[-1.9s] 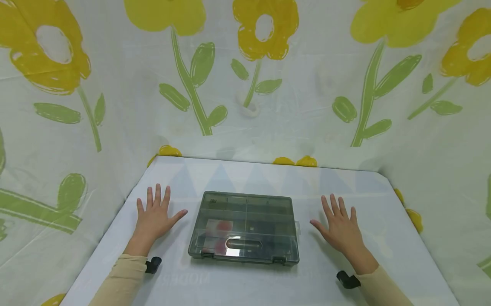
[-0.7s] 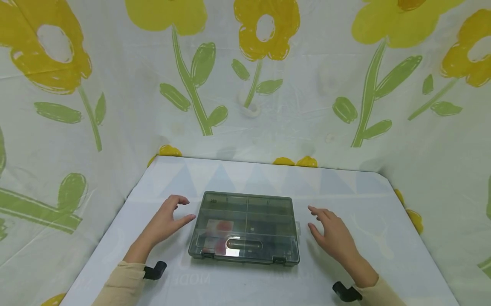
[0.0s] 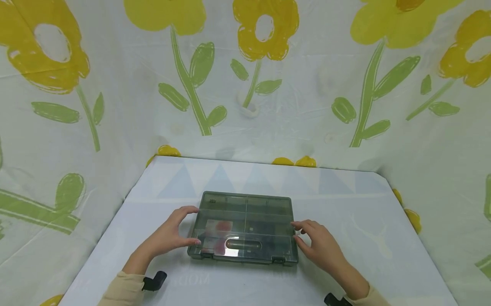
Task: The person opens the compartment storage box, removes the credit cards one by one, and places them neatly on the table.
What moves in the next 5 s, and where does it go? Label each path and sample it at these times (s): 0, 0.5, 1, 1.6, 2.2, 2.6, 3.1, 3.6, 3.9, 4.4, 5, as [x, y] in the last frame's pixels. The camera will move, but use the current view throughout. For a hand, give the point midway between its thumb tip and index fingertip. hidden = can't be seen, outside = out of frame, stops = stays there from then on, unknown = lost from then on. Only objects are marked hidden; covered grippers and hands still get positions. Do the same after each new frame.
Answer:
left hand: [198, 227] [201, 235] stops
right hand: [291, 233] [281, 243] [276, 257] [275, 265] [276, 268] [275, 272] [274, 273] [273, 272] [272, 269] [261, 264] [240, 258]

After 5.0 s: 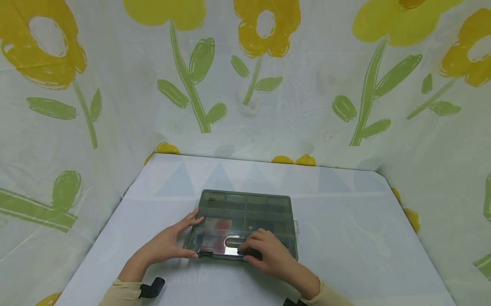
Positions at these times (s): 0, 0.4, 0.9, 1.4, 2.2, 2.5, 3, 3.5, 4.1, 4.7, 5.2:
right hand: [239, 257] [224, 256] [209, 255] [203, 258] [201, 261] [200, 261] [200, 263] [201, 263] [211, 258] [230, 251] [247, 250]

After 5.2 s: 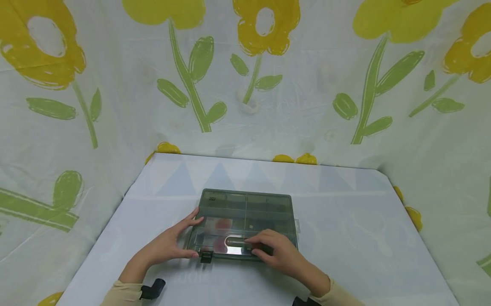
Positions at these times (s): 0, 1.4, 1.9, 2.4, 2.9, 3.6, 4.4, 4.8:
left hand: [199, 237] [198, 235] [196, 235] [195, 236] [195, 235] [193, 229] [191, 216] [191, 208]
right hand: [247, 249] [286, 242] [288, 247] [290, 245] [289, 244] [294, 238] [300, 226] [302, 219]

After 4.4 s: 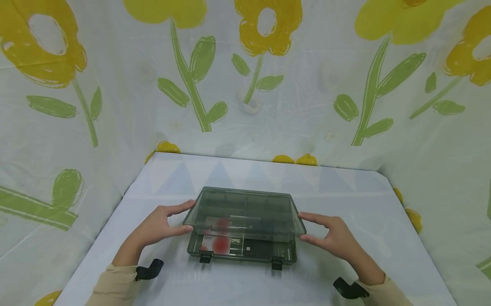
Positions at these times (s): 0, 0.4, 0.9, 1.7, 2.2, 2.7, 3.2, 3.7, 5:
translucent gray-green compartment storage box: [244, 224] [244, 224] [244, 223] [245, 220] [245, 217] [245, 214] [245, 211] [245, 209] [246, 206]
left hand: [191, 216] [191, 208] [190, 197] [191, 174] [194, 164] [194, 159] [199, 159] [200, 158] [204, 167]
right hand: [300, 227] [302, 220] [304, 212] [304, 192] [304, 181] [302, 173] [300, 165] [299, 161] [293, 173]

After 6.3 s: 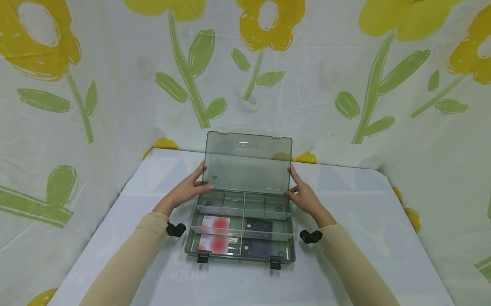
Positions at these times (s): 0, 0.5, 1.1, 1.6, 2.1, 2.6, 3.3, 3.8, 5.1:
right hand: [287, 179] [286, 182] [284, 187] [284, 188] [284, 188] [285, 189] [287, 194] [289, 196] [286, 206]

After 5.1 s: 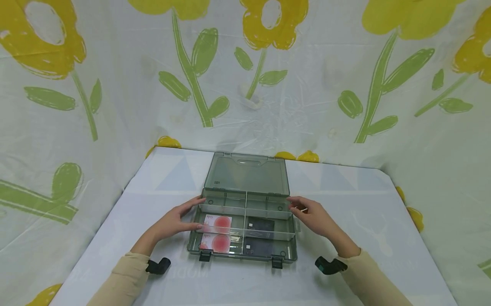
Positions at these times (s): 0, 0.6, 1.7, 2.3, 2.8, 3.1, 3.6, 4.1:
right hand: [288, 205] [279, 213] [270, 220] [267, 221] [267, 223] [267, 224] [268, 223] [268, 219]

